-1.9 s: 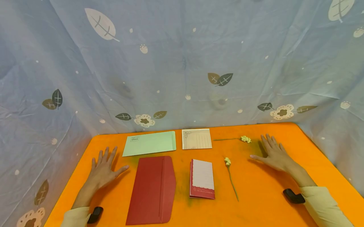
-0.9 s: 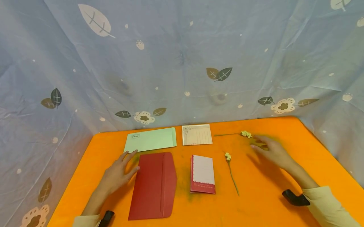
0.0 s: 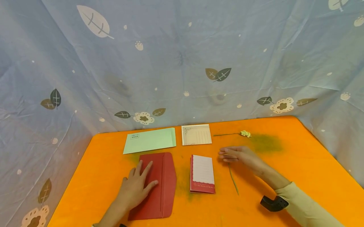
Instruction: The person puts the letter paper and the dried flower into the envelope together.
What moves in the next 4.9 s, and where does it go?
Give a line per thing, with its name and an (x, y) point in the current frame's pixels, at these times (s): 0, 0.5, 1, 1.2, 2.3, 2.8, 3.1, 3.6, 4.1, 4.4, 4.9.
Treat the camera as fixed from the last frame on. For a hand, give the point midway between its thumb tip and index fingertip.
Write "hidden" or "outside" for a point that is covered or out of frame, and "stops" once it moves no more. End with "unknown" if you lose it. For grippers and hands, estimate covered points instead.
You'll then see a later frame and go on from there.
left hand: (155, 173) (157, 176) (158, 174) (158, 174) (169, 176) (166, 176) (169, 178) stops
right hand: (224, 150) (203, 159) (180, 169) (174, 172) (168, 167) (169, 168) (168, 169) (169, 171) (172, 173) (174, 173) (179, 169)

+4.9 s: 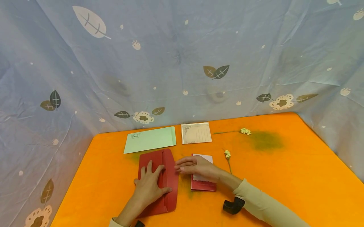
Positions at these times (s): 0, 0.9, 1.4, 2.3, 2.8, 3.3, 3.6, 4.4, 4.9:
right hand: (179, 167) (191, 158) (199, 159) (209, 157) (212, 157) (214, 158) (213, 159) (213, 161) (211, 164)

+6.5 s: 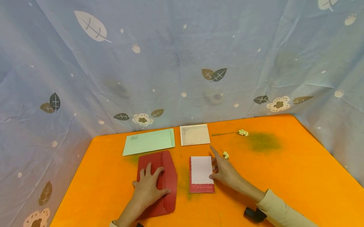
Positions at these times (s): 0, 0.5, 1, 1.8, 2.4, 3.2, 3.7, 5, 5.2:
pink and white letter paper: (201, 175) (200, 175) (199, 176) (197, 171) (191, 168) (182, 170) (178, 170) (173, 169) (173, 169)
right hand: (211, 162) (210, 173) (208, 172) (206, 167) (201, 164) (192, 166) (188, 166) (183, 168) (182, 168)

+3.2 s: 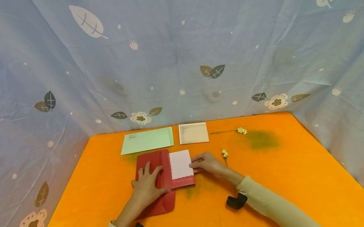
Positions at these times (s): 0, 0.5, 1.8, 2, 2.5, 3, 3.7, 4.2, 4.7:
pink and white letter paper: (181, 169) (178, 169) (172, 168) (172, 168) (171, 169) (171, 169) (166, 170) stops
right hand: (191, 165) (187, 165) (182, 167) (181, 167) (180, 166) (183, 160) (175, 164) (176, 162) (171, 164)

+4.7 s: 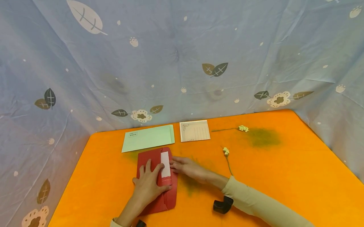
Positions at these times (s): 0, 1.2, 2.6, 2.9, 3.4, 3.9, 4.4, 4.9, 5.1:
right hand: (172, 162) (166, 162) (199, 158) (208, 156) (227, 157) (232, 163) (229, 166) (228, 160) (228, 157)

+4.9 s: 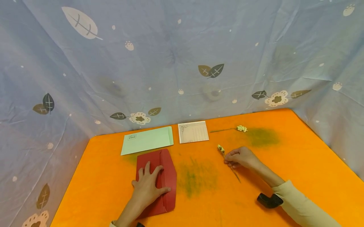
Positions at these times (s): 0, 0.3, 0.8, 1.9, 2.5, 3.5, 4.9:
dried flower sprig: (229, 163) (229, 161) (226, 160) (208, 161) (193, 162) (172, 164) (161, 176)
right hand: (226, 160) (226, 158) (225, 157) (207, 157) (193, 158) (172, 158) (160, 173)

